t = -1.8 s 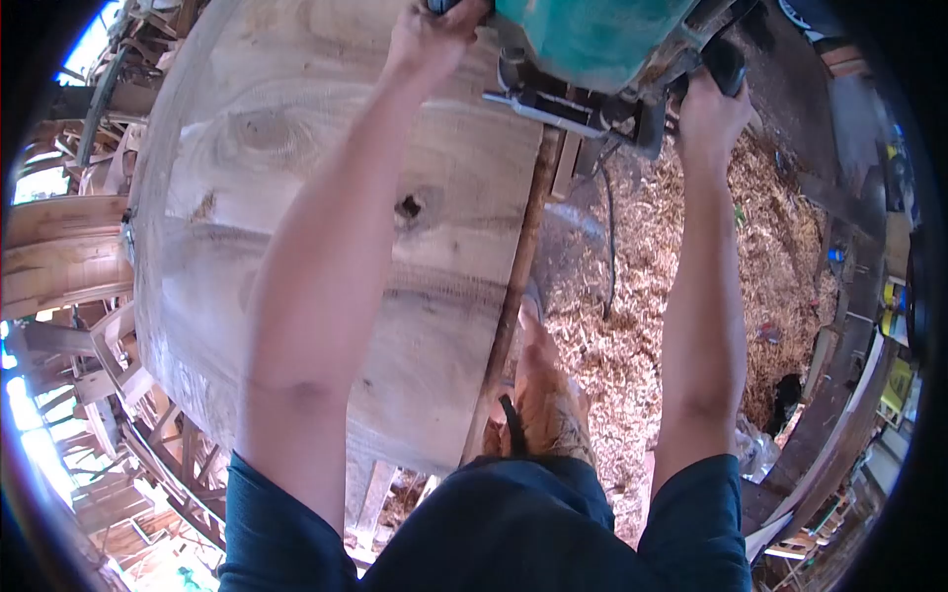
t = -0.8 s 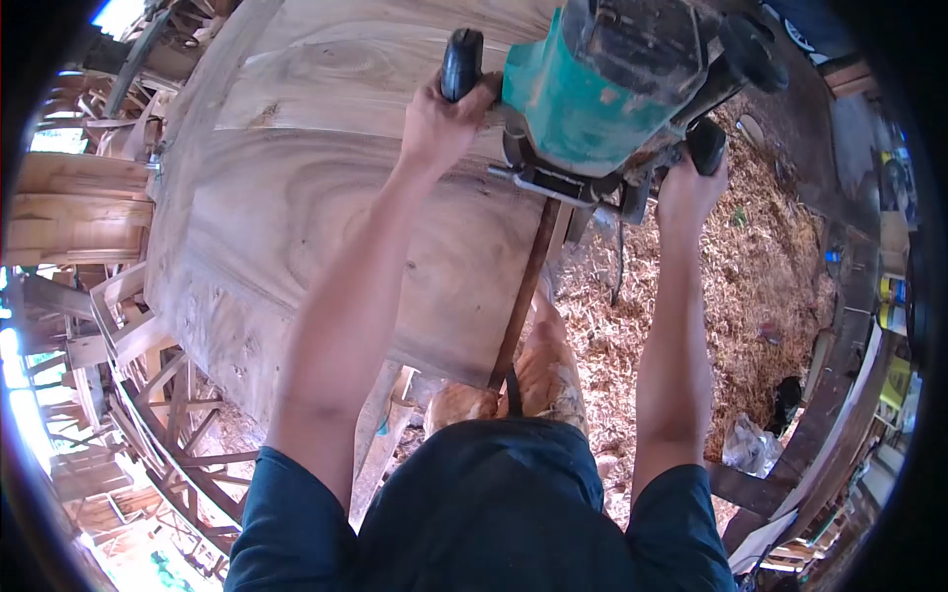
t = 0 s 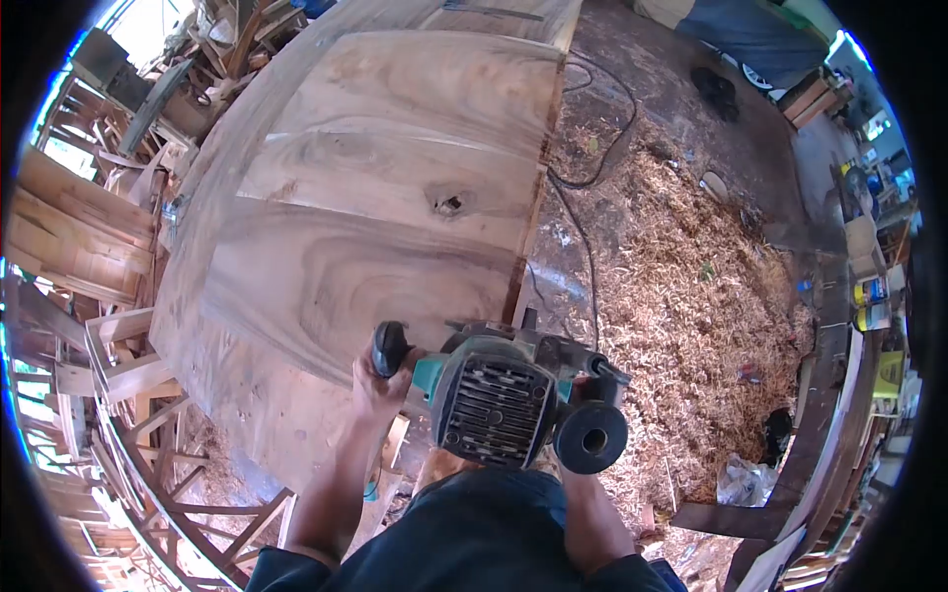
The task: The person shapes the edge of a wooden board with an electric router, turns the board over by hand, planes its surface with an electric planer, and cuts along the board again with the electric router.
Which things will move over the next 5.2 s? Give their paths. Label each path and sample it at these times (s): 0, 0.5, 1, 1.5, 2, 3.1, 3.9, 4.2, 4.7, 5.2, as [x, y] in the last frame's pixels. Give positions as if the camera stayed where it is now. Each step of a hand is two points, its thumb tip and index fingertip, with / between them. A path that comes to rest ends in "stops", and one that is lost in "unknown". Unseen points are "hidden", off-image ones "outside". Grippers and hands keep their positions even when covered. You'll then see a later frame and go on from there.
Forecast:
teal electric router: [501, 394] [537, 233] [553, 120] [558, 115] [555, 165] [526, 284] [501, 402] [494, 421] [491, 438] [485, 454]
left hand: [415, 353]/[408, 341] [451, 224]/[446, 221] [490, 101]/[479, 107] [493, 78]/[498, 81] [492, 97]/[496, 103] [447, 274]/[434, 271] [405, 367]/[404, 361] [401, 385]/[401, 381] [396, 403]/[399, 396] [398, 424]/[396, 417]
right hand: [562, 386]/[581, 380] [602, 265]/[620, 252] [616, 122]/[622, 121] [612, 103]/[616, 104] [624, 125]/[629, 124] [602, 296]/[603, 291] [595, 395]/[604, 375] [580, 416]/[585, 402] [572, 436]/[579, 422] [566, 456]/[573, 443]

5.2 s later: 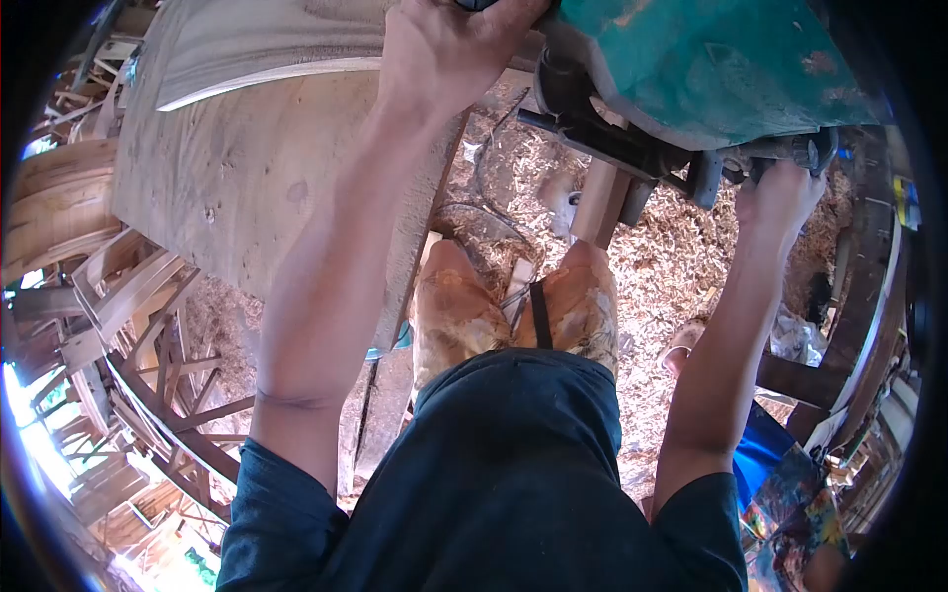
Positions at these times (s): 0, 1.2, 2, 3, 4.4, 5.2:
teal electric router: [693, 86] [715, 72] [724, 53] outside outside outside
left hand: outside/[515, 13] outside outside outside outside outside
right hand: [788, 121]/[786, 105] [776, 160]/[781, 133] [782, 123]/[788, 117] [759, 66]/[774, 51] [774, 32]/[771, 23] [763, 17]/[759, 11]

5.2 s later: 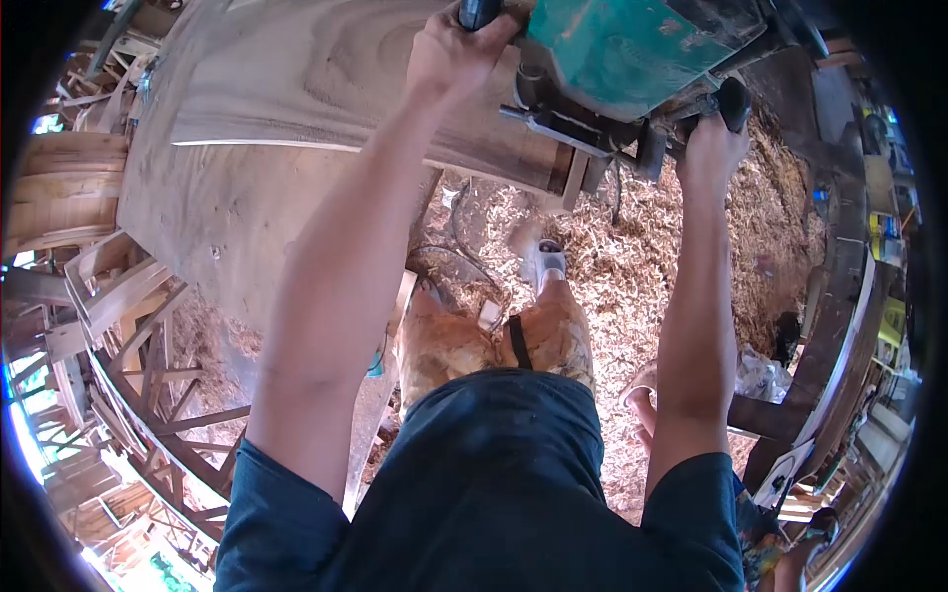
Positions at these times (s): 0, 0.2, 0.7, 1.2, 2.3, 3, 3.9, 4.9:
teal electric router: [622, 62] [620, 90] [617, 147] [620, 117] [628, 46] [613, 44] [645, 87] outside
left hand: [511, 17]/[499, 34] [493, 49]/[478, 57] [476, 127]/[464, 119] [487, 85]/[473, 87] outside/[512, 5] outside [514, 36]/[500, 38] outside
right hand: [706, 98]/[705, 91] [699, 116]/[701, 109] [689, 196]/[693, 186] [679, 174]/[696, 156] [707, 58]/[704, 60] [693, 50]/[696, 40] [693, 129]/[710, 124] outside

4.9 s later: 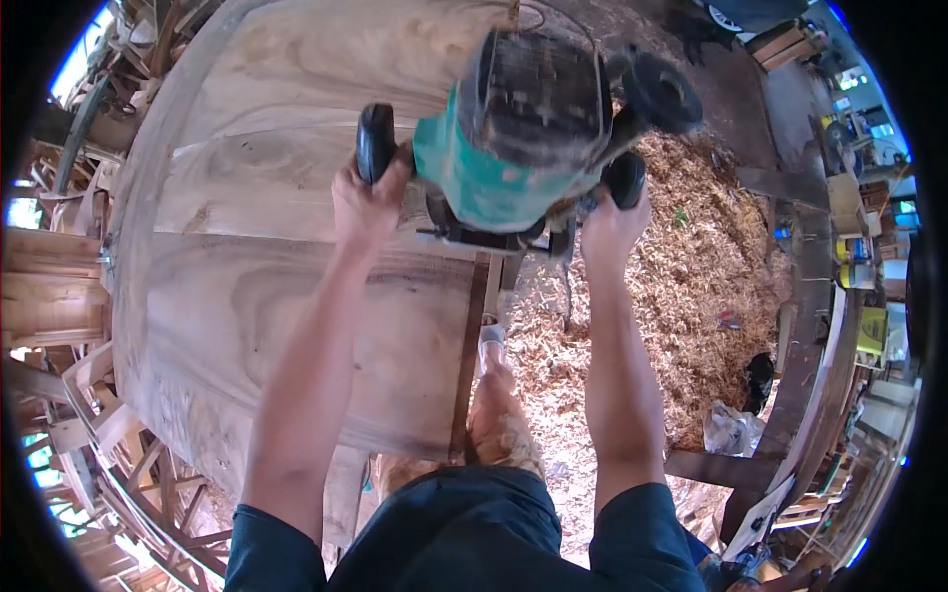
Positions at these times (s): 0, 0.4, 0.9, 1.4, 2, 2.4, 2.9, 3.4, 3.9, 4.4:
teal electric router: [511, 148] [517, 49] [521, 103] [529, 158] [519, 219] [519, 155] [519, 220] [510, 374] [518, 112] [520, 106]
left hand: [403, 157]/[399, 155] [444, 31]/[429, 51] [415, 93]/[429, 78] [416, 128]/[417, 136] [407, 204]/[410, 198] [419, 96]/[421, 104] [404, 215]/[409, 205] [391, 337]/[382, 332] [418, 119]/[414, 118] [417, 113]/[407, 119]
right hand: [596, 177]/[608, 172] [594, 54]/[596, 56] [599, 102]/[601, 104] [608, 157]/[609, 157] [607, 231]/[609, 224] [608, 132]/[603, 132] [608, 243]/[606, 230] [589, 353]/[599, 338] [597, 144]/[605, 138] [597, 129]/[602, 121]

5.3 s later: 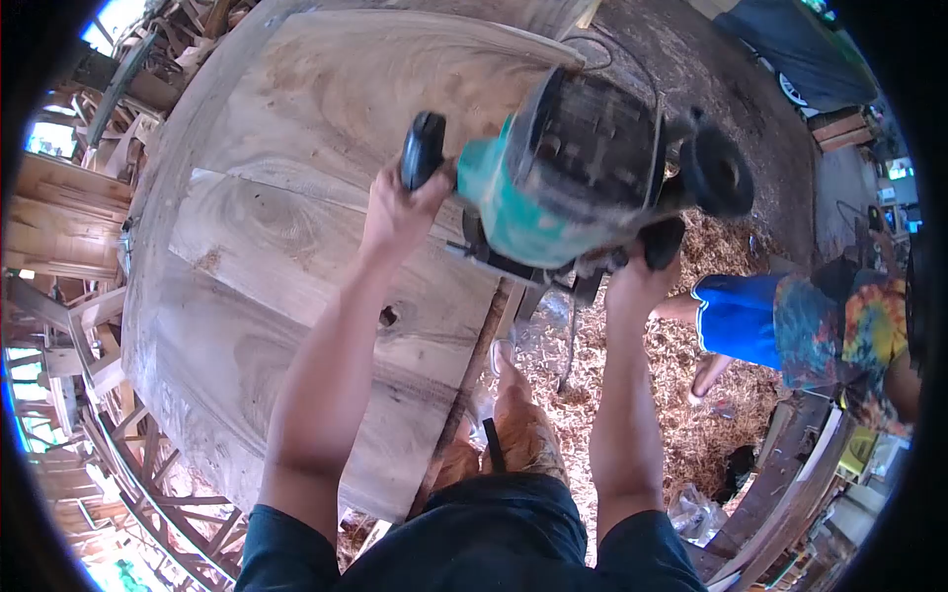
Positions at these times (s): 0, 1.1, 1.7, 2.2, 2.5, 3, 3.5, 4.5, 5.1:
teal electric router: [563, 185] [600, 47] [601, 31] [601, 25] [607, 26] [611, 32] [607, 43] [582, 182] [535, 272]
left hand: [452, 173]/[441, 172] [528, 2]/[531, 14] outside/[518, 19] outside/[513, 15] outside/[516, 10] [542, 3]/[522, 18] [535, 16]/[513, 31] [476, 148]/[464, 146] [433, 237]/[423, 226]
right hand: [630, 232]/[657, 220] [661, 50]/[662, 51] [658, 36]/[664, 37] [659, 35]/[660, 40] [664, 45]/[666, 51] [667, 60]/[671, 66] [665, 70]/[666, 73] [649, 227]/[663, 215] [604, 334]/[635, 277]

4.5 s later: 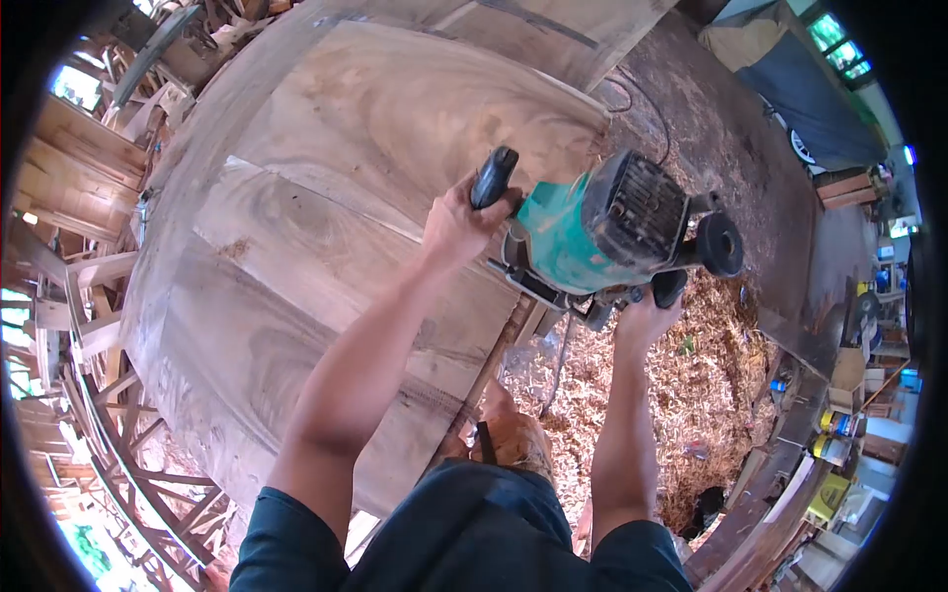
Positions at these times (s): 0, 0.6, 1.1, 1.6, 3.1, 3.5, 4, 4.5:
teal electric router: [595, 237] [546, 309] [670, 277] [756, 180] outside outside outside outside
left hand: [513, 197]/[500, 191] [466, 269]/[456, 257] [632, 228]/[607, 205] [738, 130]/[716, 122] outside outside outside [641, 99]/[646, 117]
right hand: [645, 280]/[659, 271] [597, 366]/[628, 321] [694, 320]/[711, 298] [771, 227]/[769, 226] outside outside outside outside

